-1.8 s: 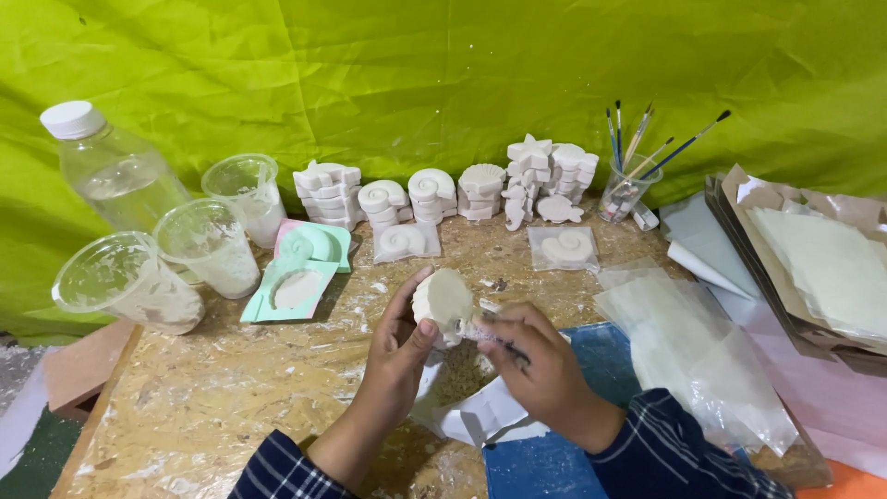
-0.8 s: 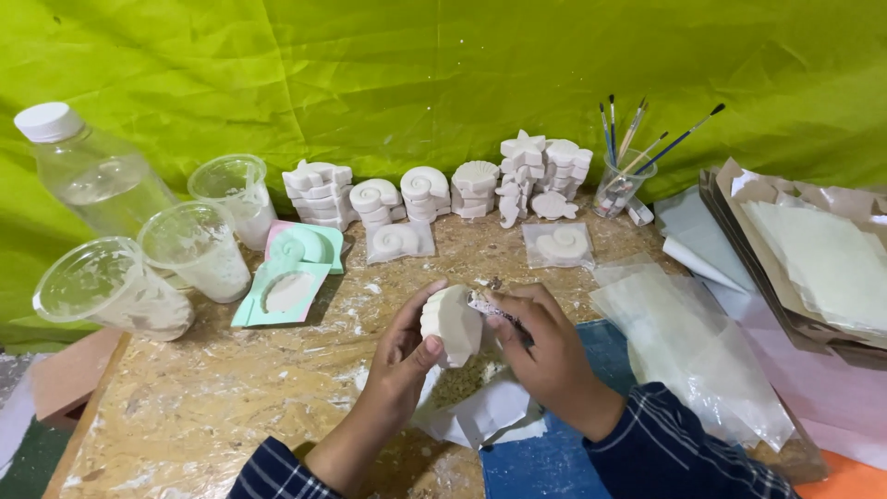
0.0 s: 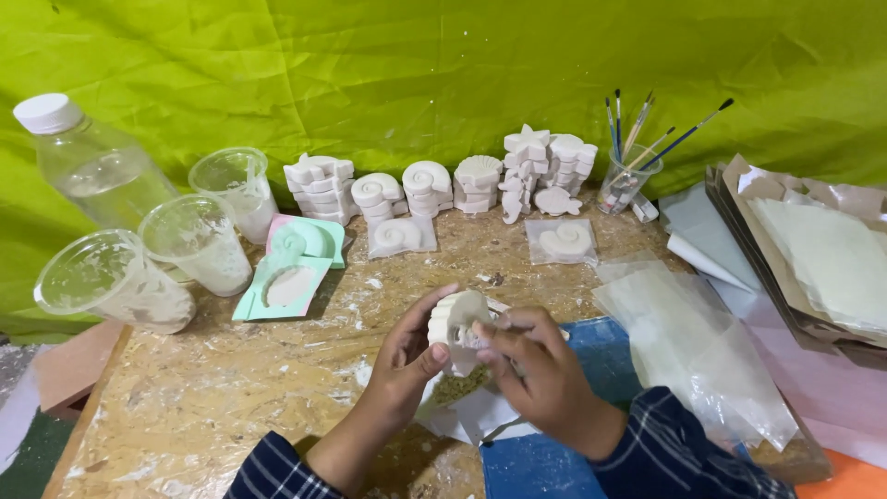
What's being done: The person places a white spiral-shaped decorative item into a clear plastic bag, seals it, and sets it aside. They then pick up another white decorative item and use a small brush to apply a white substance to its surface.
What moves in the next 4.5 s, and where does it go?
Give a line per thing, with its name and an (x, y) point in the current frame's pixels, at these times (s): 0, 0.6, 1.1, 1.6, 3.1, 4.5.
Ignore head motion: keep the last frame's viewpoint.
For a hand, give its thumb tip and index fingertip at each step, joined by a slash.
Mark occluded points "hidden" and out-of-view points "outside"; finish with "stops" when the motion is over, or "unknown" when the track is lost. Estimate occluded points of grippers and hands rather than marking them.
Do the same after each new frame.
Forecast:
small plaster-covered brush tool: (489, 349) (494, 339) (493, 345) (497, 317) (487, 344) (499, 321)
left hand: (445, 348)/(457, 287) (459, 358)/(458, 289) (462, 362)/(461, 293) (461, 357)/(459, 291) (457, 351)/(457, 287) (442, 338)/(443, 280)
right hand: (484, 360)/(479, 323) (488, 350)/(486, 316) (488, 357)/(480, 323) (495, 328)/(491, 297) (485, 354)/(479, 321) (493, 332)/(487, 300)

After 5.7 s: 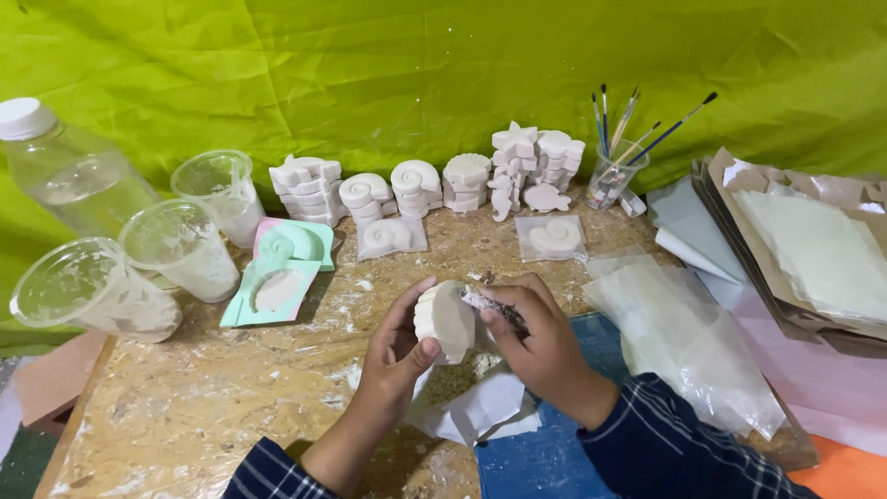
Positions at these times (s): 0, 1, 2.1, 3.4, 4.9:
white scallop shell plaster cast: (445, 322) (434, 312) (429, 311) (424, 307) (436, 316)
small plaster-covered brush tool: (495, 308) (479, 345) (481, 327) (480, 338) (472, 353)
left hand: (437, 344)/(435, 282) (422, 336)/(423, 276) (416, 326)/(421, 274) (410, 324)/(413, 269) (420, 333)/(429, 277)
right hand: (486, 317)/(483, 288) (479, 348)/(470, 332) (478, 332)/(478, 327) (478, 347)/(472, 326) (475, 356)/(468, 344)

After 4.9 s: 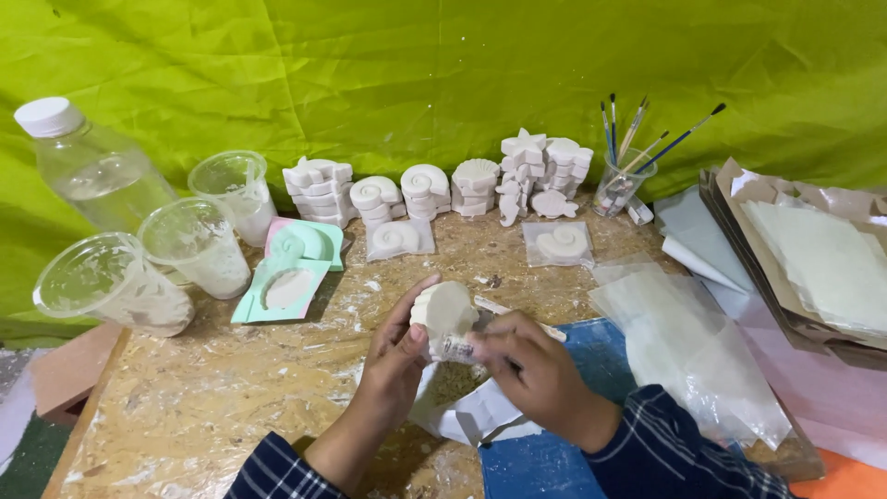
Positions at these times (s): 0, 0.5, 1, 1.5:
small plaster-covered brush tool: (478, 355) (489, 329) (488, 340) (489, 339)
right hand: (482, 358)/(474, 345) (489, 336)/(484, 321) (487, 346)/(480, 326) (485, 346)/(478, 326)

